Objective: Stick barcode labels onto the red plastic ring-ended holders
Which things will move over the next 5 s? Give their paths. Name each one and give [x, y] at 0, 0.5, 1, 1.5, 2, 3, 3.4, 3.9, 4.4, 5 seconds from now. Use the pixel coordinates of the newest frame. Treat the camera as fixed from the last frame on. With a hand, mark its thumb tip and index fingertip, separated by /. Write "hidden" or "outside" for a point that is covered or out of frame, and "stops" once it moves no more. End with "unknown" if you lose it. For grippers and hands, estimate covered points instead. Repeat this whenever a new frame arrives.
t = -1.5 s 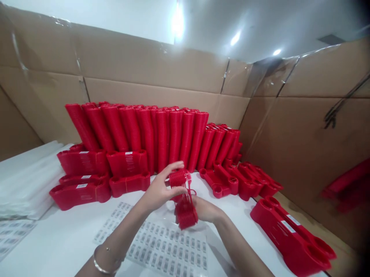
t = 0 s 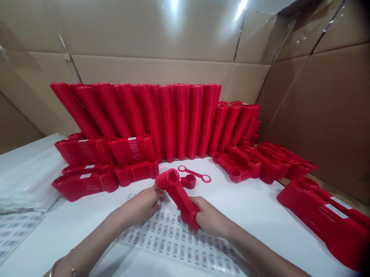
bunch of red ring-ended holders: [180, 198] [181, 195] [180, 194] [183, 198] [188, 187] [184, 194] [179, 201] [181, 198] [182, 200] [184, 201]
white barcode label: hidden [177, 198] [187, 202] [189, 195] [191, 189] [183, 216] [179, 223] [179, 217] stops
left hand: [159, 205]/[170, 202] [174, 196]/[171, 202] [185, 199]/[181, 206] [184, 197]/[181, 196] [159, 174]/[162, 172] [168, 203]/[171, 216] [159, 202]/[166, 197] [162, 197]/[162, 202] [183, 196]/[180, 202] [181, 197]/[179, 195]
right hand: [193, 222]/[184, 216] [198, 216]/[191, 213] [197, 217]/[191, 212] [198, 218]/[192, 216] [199, 212]/[194, 207] [200, 206]/[187, 199] [198, 214]/[189, 212] [196, 212]/[189, 210] [197, 214]/[188, 210] [199, 216]/[191, 212]

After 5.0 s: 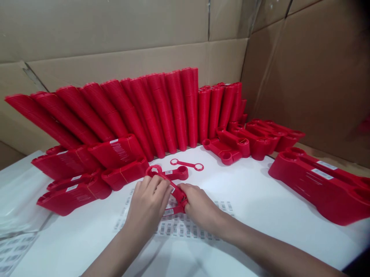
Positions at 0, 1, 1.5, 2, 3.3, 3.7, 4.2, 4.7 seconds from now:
white barcode label: [172, 189] [170, 206] [170, 212] [169, 211] [170, 211] [170, 211] [169, 214] [168, 211]
left hand: [169, 190]/[168, 189] [152, 187]/[156, 192] [148, 197]/[154, 193] [168, 192]/[165, 199] [166, 192]/[169, 199] [167, 191]/[166, 198] [170, 192]/[167, 192] [153, 181]/[155, 170]
right hand: [191, 205]/[183, 202] [190, 198]/[177, 195] [190, 202]/[180, 200] [190, 202]/[178, 199] [192, 202]/[179, 197] [191, 203]/[178, 198] stops

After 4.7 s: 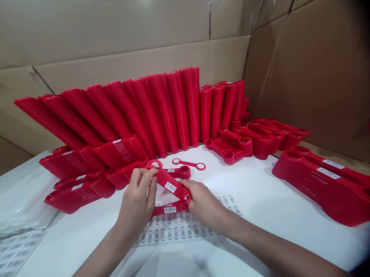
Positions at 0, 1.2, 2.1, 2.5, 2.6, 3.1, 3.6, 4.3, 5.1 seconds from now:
bunch of red ring-ended holders: [172, 193] [171, 209] [174, 208] [174, 209] [174, 211] [171, 205] [171, 204] [171, 208] [171, 208]
white barcode label: hidden hidden [169, 191] [169, 190] [169, 191] [167, 188] [168, 206] [169, 207] [166, 210]
left hand: [155, 180]/[157, 169] [148, 201]/[153, 198] [168, 188]/[166, 194] [166, 188]/[165, 193] [166, 189]/[164, 193] [144, 176]/[147, 170] [156, 193]/[158, 198] [143, 199]/[140, 206] [167, 190]/[165, 195]
right hand: [191, 202]/[177, 197] [191, 204]/[176, 198] [191, 204]/[177, 196] [190, 207]/[176, 199] [191, 208]/[175, 199] [191, 202]/[172, 190] [192, 198]/[173, 185] [192, 203]/[181, 200] [190, 205]/[176, 197]

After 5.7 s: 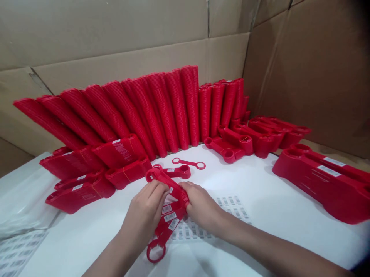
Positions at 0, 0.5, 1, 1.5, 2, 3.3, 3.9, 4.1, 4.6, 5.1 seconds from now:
bunch of red ring-ended holders: [173, 207] [173, 207] [173, 209] [172, 210] [165, 213] [164, 199] [156, 229] [155, 234] [160, 223] [163, 216]
left hand: [166, 193]/[170, 195] [167, 191]/[169, 197] [169, 191]/[167, 195] [169, 190]/[165, 192] [153, 180]/[150, 172] [166, 219]/[167, 214] [148, 186]/[143, 174] [144, 183]/[143, 175] [147, 196]/[151, 193] [147, 193]/[145, 198]
right hand: [191, 205]/[179, 199] [190, 203]/[176, 195] [192, 206]/[176, 197] [191, 206]/[175, 198] [189, 208]/[168, 196] [187, 197]/[166, 182] [174, 221]/[160, 221] [176, 225]/[169, 229] [182, 212]/[172, 216] [185, 210]/[175, 212]

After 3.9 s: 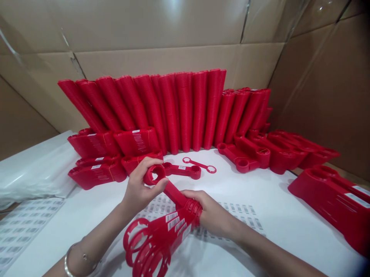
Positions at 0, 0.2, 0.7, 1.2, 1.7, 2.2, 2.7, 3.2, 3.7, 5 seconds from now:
bunch of red ring-ended holders: [171, 218] [169, 222] [170, 214] [173, 208] [175, 211] [176, 214] [175, 213] [179, 197] [176, 204] [177, 208]
white barcode label: hidden hidden hidden hidden [182, 189] [182, 191] [178, 190] [183, 182] [177, 200] [175, 204]
left hand: [166, 177]/[163, 164] [163, 173]/[162, 165] [158, 187]/[162, 185] [165, 183]/[160, 187] [182, 186]/[179, 193] [179, 186]/[177, 192] [172, 176]/[169, 169] [159, 169]/[166, 164] [161, 183]/[168, 182] [181, 186]/[178, 192]
right hand: [186, 215]/[174, 211] [188, 219]/[182, 221] [192, 209]/[182, 210] [195, 208]/[185, 207] [197, 209]/[185, 204] [197, 210]/[184, 203] [195, 210]/[180, 204] [201, 194]/[184, 176] [198, 202]/[181, 187] [197, 206]/[181, 193]

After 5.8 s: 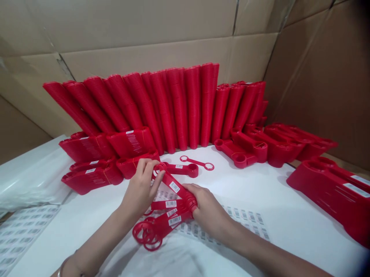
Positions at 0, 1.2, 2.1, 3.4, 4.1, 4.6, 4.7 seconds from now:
bunch of red ring-ended holders: [173, 207] [177, 187] [176, 200] [172, 209] [175, 212] [172, 214] [171, 215]
white barcode label: [175, 187] [180, 179] [175, 197] [172, 205] [171, 206] hidden hidden
left hand: [160, 172]/[160, 166] [158, 174]/[157, 164] [155, 181]/[157, 179] unknown
right hand: [193, 206]/[176, 194] [200, 187]/[185, 166] [195, 193]/[178, 172] [196, 207]/[179, 198] [195, 207]/[179, 198] [194, 210]/[177, 202] [192, 211]/[175, 202]

